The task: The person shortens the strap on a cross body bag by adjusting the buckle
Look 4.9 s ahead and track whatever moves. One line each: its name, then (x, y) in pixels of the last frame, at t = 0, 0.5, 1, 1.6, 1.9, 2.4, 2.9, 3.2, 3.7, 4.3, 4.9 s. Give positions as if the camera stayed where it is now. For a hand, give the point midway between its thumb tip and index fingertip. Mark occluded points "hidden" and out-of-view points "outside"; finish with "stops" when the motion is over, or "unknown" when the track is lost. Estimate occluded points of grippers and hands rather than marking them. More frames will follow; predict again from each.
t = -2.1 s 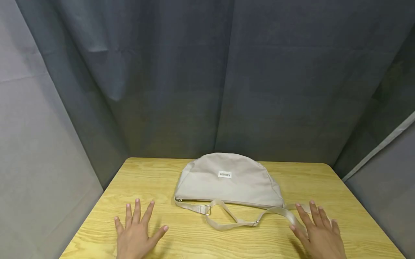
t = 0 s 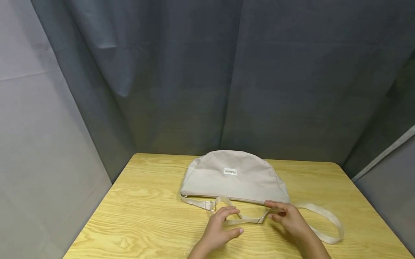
beige crossbody bag strap with metal buckle: (260, 221) (261, 221) (261, 223) (265, 225) (264, 224) (258, 224) (254, 225) (249, 226) (236, 228) (228, 228) (224, 227)
left hand: (247, 218) (257, 218) (256, 218) (258, 223) (258, 222) (252, 221) (247, 222) (243, 223) (242, 226) (238, 226) (233, 226)
right hand: (270, 208) (272, 210) (272, 214) (275, 215) (276, 215) (271, 215) (267, 215) (262, 217) (249, 220) (244, 220) (248, 221)

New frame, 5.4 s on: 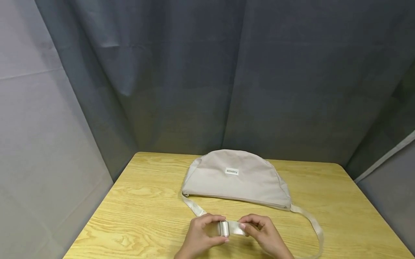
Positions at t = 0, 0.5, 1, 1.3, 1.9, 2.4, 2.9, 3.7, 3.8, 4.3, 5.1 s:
right hand: (245, 222) (236, 223) (243, 225) (238, 226) (238, 223) (243, 226) (234, 224) (243, 229) (241, 227) (232, 224) (228, 227)

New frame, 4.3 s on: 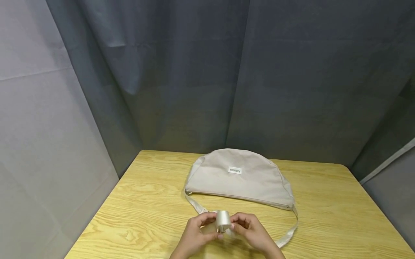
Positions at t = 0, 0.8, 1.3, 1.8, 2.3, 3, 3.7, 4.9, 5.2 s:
left hand: (227, 222) (227, 225) (226, 227) (226, 227) (220, 226) (211, 223) (222, 223) (219, 222) (225, 222)
right hand: (234, 221) (230, 224) (228, 227) (228, 229) (229, 228) (234, 224) (229, 226) stops

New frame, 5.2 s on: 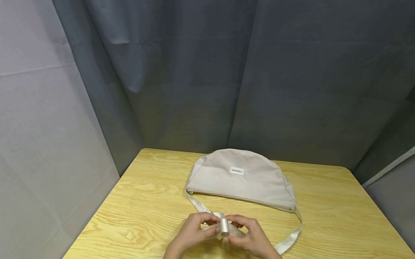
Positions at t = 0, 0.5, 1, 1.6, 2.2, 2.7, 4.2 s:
beige crossbody bag strap with metal buckle: (224, 227) (225, 228) (228, 227) (232, 226) (232, 228) (230, 228) (220, 226)
left hand: (227, 223) (222, 224) (215, 222) (212, 221) (215, 224) (225, 225) (225, 224)
right hand: (229, 225) (230, 227) (234, 225) (237, 223) (238, 225) (235, 225) (244, 226)

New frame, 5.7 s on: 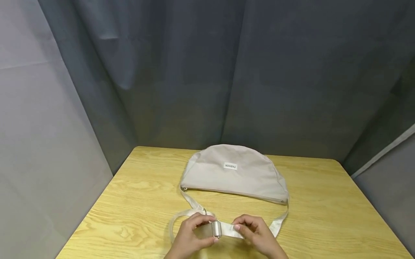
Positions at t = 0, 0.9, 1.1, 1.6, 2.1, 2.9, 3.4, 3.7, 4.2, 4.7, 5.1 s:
beige crossbody bag strap with metal buckle: (217, 229) (229, 232) (229, 232) (226, 226) stops
left hand: (223, 227) (236, 230) (236, 231) (233, 226) (233, 224) (230, 223) (235, 227) (233, 225) stops

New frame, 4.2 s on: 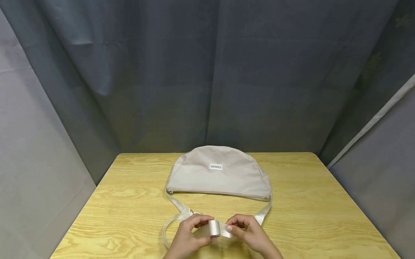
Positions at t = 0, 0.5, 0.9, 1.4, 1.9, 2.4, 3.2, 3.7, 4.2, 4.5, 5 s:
left hand: (220, 226) (220, 227) (219, 225) (219, 225) (218, 226) (214, 227) (204, 226) (216, 223) (216, 224) (211, 224) (203, 223)
right hand: (232, 224) (226, 223) (225, 221) (222, 226) (223, 228) (222, 228) (224, 226) (223, 226) (224, 226) (225, 225) (226, 223)

